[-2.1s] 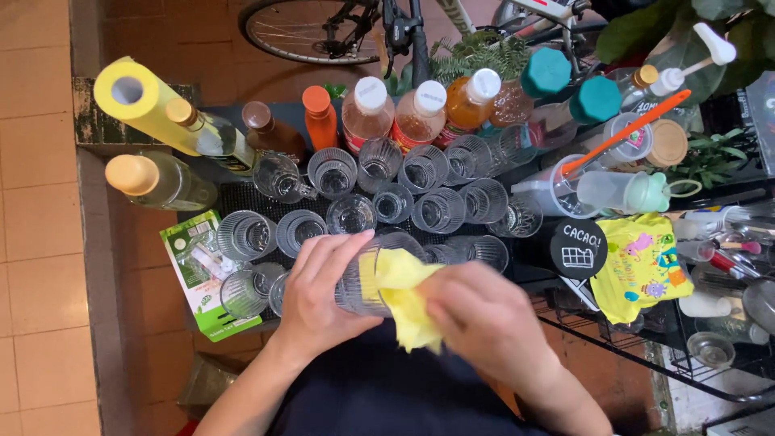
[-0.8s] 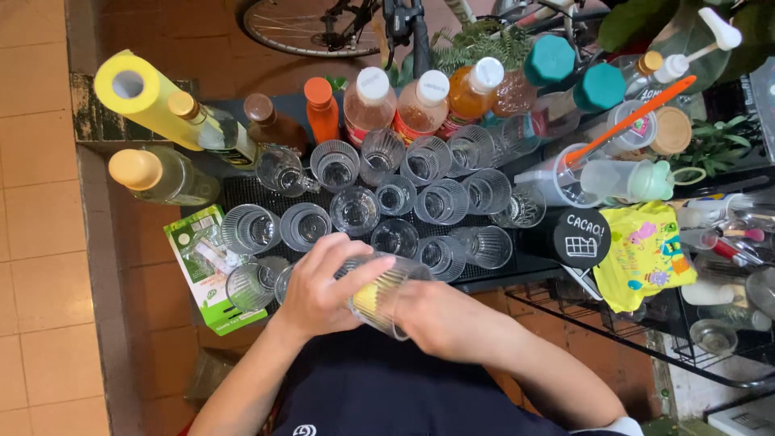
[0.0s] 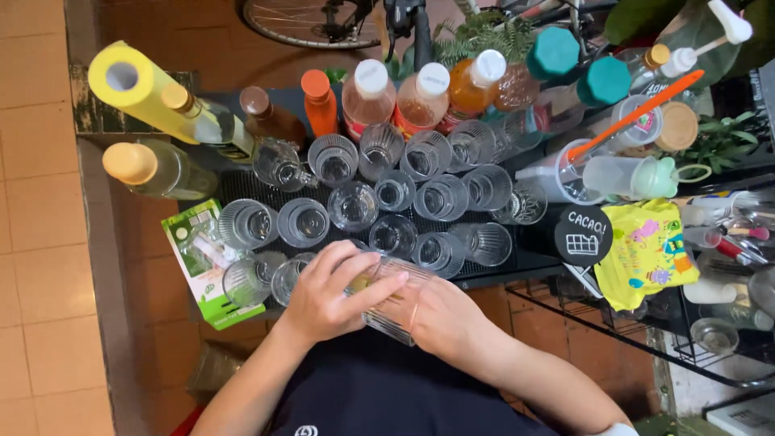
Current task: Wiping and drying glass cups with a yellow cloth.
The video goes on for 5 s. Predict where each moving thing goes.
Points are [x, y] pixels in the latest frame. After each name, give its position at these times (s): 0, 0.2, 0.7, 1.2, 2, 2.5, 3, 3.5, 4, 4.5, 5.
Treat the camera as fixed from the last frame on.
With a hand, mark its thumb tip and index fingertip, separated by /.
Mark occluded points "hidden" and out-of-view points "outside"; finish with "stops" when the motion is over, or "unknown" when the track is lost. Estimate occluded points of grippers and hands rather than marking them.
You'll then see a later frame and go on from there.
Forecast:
ribbed clear glass tumbler: [385, 297] [381, 297] [366, 279] [359, 251] [350, 270] [349, 264] [348, 259] [349, 249] [327, 228] [334, 252] [375, 290]
yellow cloth: [363, 283] [367, 290] [364, 289] [394, 298] [394, 254] [395, 280] [393, 268] [363, 304] [375, 268] [405, 260] [381, 286]
left hand: [382, 292]/[401, 274] [374, 296]/[398, 283] [367, 317]/[381, 237] [374, 306]/[356, 215] [327, 275]/[357, 221] [297, 241]/[351, 229] [317, 249]/[361, 210] [289, 243]/[346, 225] [271, 244]/[350, 207] [366, 290]/[337, 227] [387, 289]/[396, 260]
right hand: [388, 320]/[364, 298] [379, 303]/[358, 286] [401, 287]/[389, 297] [397, 339]/[395, 290] [397, 256]/[394, 253] [388, 275]/[393, 274] [390, 273]/[395, 259] [364, 325]/[372, 314] [361, 302]/[371, 298] [419, 278]/[418, 269] [368, 315]/[365, 304]

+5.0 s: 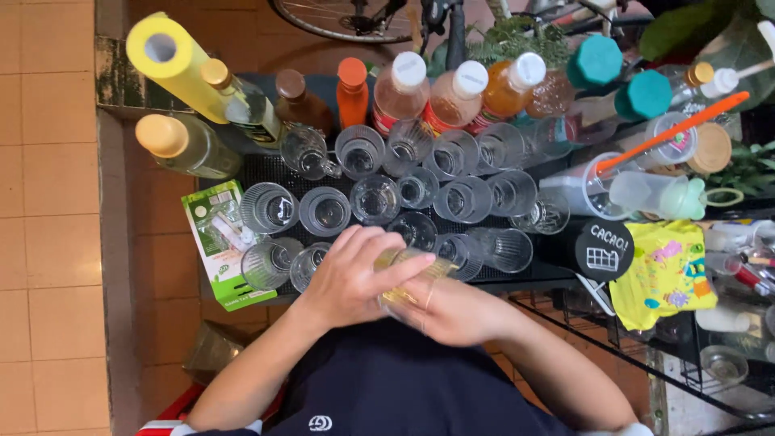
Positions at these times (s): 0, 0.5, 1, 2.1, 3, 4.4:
ribbed clear glass tumbler: [402, 282] [319, 234] [243, 148] [254, 150] [265, 162] [267, 163]
yellow cloth: [409, 279] [480, 240] [455, 247] [443, 263] [438, 268] [433, 263]
left hand: [413, 282]/[426, 254] [333, 286]/[319, 190] [290, 173]/[215, 118] [283, 171]/[228, 127] [284, 184]/[237, 151] [316, 169]/[316, 163]
right hand: [395, 306]/[391, 295] [521, 255]/[530, 233] [497, 258]/[498, 243] [480, 264]/[478, 256] [476, 268]/[474, 259] [470, 264]/[464, 254]

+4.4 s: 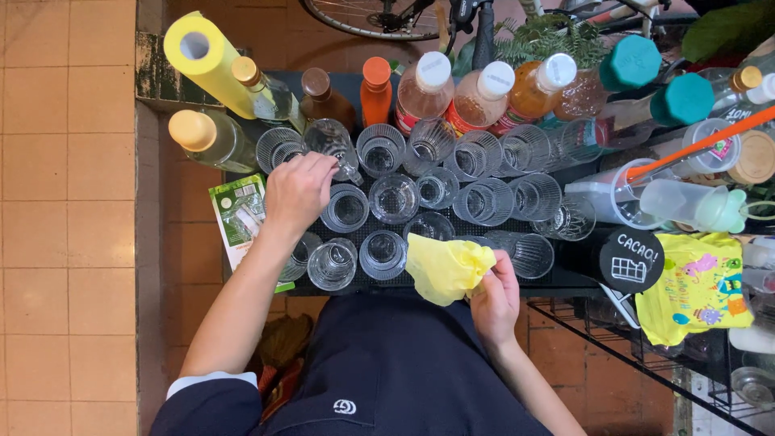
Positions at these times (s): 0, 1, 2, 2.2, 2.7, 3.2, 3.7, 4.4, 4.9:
yellow cloth: [447, 266] [425, 316] [397, 277] [457, 212] [447, 281] [460, 270] [437, 286] [422, 271] [451, 305]
clear glass mug with handle: [331, 148] [416, 257] [418, 219] [408, 231] [419, 222] [422, 248] [414, 269] [409, 265] [402, 263]
left hand: [335, 167]/[335, 161] [370, 265]/[381, 238] [357, 227]/[381, 244] [354, 229]/[379, 237] [360, 209]/[374, 251] [424, 273]/[384, 289] [444, 312]/[410, 305] [402, 242]/[404, 220] [374, 236]/[387, 218]
right hand: [485, 269]/[479, 260] [426, 323]/[421, 248] [376, 307]/[362, 276] [454, 253]/[444, 199] [444, 323]/[453, 261] [453, 285]/[459, 272] [456, 304]/[416, 281] [417, 324]/[412, 278] [489, 325]/[460, 299]

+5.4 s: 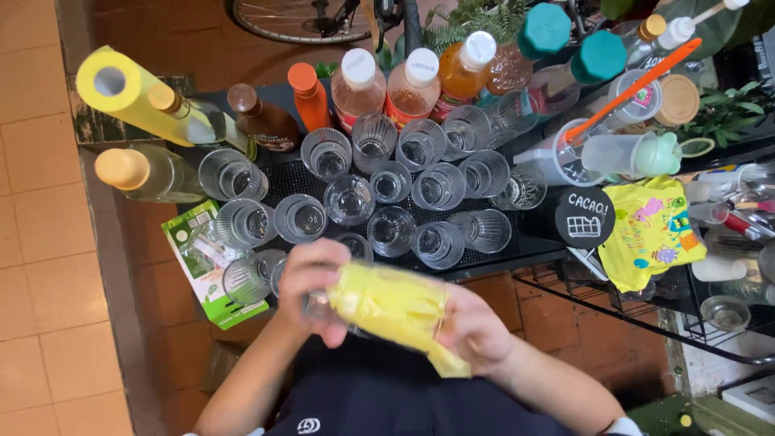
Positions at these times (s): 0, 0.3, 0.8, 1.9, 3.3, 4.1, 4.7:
yellow cloth: [390, 310] [374, 274] [386, 299] [403, 310] [340, 276] [399, 281] [337, 283]
clear glass mug with handle: [373, 305] [394, 289] [401, 283] [358, 276] [300, 238] [335, 253] [307, 252]
left hand: [344, 329]/[339, 269] [382, 295]/[376, 253] [381, 319]/[361, 230] [392, 304]/[363, 228] [326, 288]/[300, 204] [291, 249]/[340, 212] [302, 267]/[322, 212]
right hand: [446, 350]/[395, 290] [407, 324]/[382, 305] [408, 326]/[388, 302] [380, 296]/[378, 259] [344, 295]/[317, 273] [402, 287]/[402, 279] [358, 287]/[343, 270]

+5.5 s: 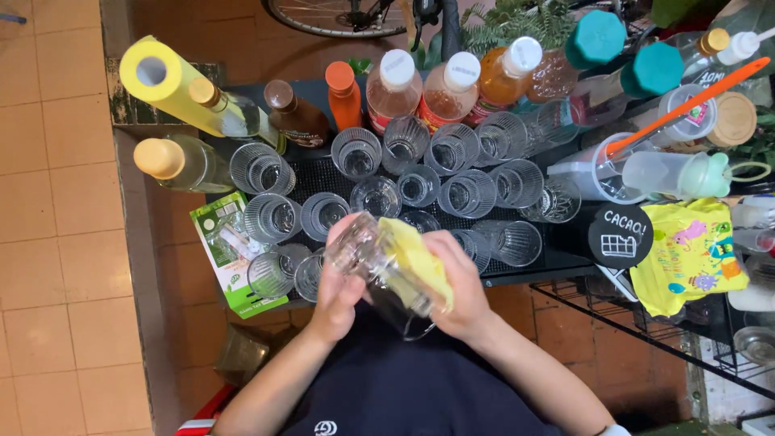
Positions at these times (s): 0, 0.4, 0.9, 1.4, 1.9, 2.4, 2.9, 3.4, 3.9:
yellow cloth: [418, 260] [421, 284] [428, 265] [420, 224] [392, 278] [398, 263] [411, 239] [401, 272] [427, 259]
clear glass mug with handle: [383, 274] [405, 312] [382, 272] [387, 265] [372, 270] [344, 207] [410, 241] [397, 318] [374, 256]
left hand: [368, 283]/[351, 212] [408, 333]/[380, 296] [329, 242]/[346, 273] [305, 254]/[343, 279] [306, 243]/[348, 261] [314, 249]/[317, 231] [367, 296]/[375, 263] [350, 327]/[353, 302] [325, 272]/[334, 268]
right hand: [408, 281]/[408, 248] [420, 290]/[411, 285] [416, 307]/[418, 254] [434, 275]/[421, 218] [408, 310]/[400, 247] [412, 272]/[390, 251] [467, 228]/[419, 222] [415, 251]/[396, 256] [436, 259]/[423, 255]

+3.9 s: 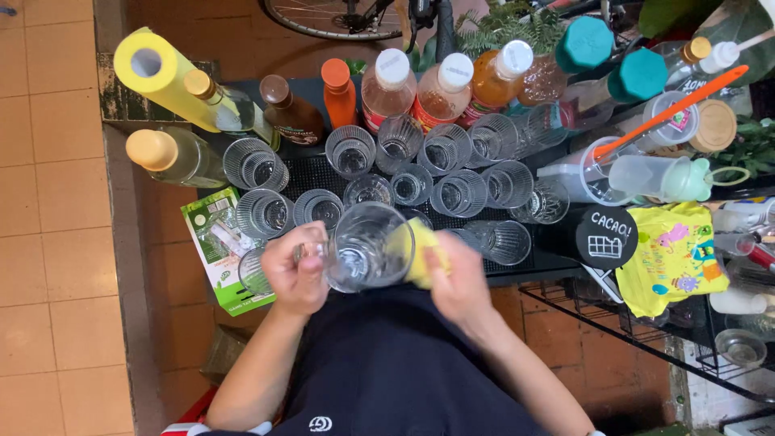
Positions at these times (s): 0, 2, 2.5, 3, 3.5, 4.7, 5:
yellow cloth: [418, 252] [397, 298] [379, 277] [377, 273] [370, 273] [390, 253] [418, 262]
clear glass mug with handle: [366, 247] [382, 289] [371, 269] [360, 278] [370, 273] [377, 270] [378, 276]
left hand: [317, 262]/[326, 260] [364, 309]/[383, 240] [356, 264]/[363, 232] [341, 276]/[355, 239] [323, 250]/[356, 226] [362, 266]/[364, 261] [314, 241]/[332, 246]
right hand: [427, 251]/[414, 248] [435, 305]/[399, 283] [392, 294]/[371, 268] [390, 293]/[370, 264] [401, 279]/[378, 250] [391, 257]/[370, 205] [423, 244]/[382, 209]

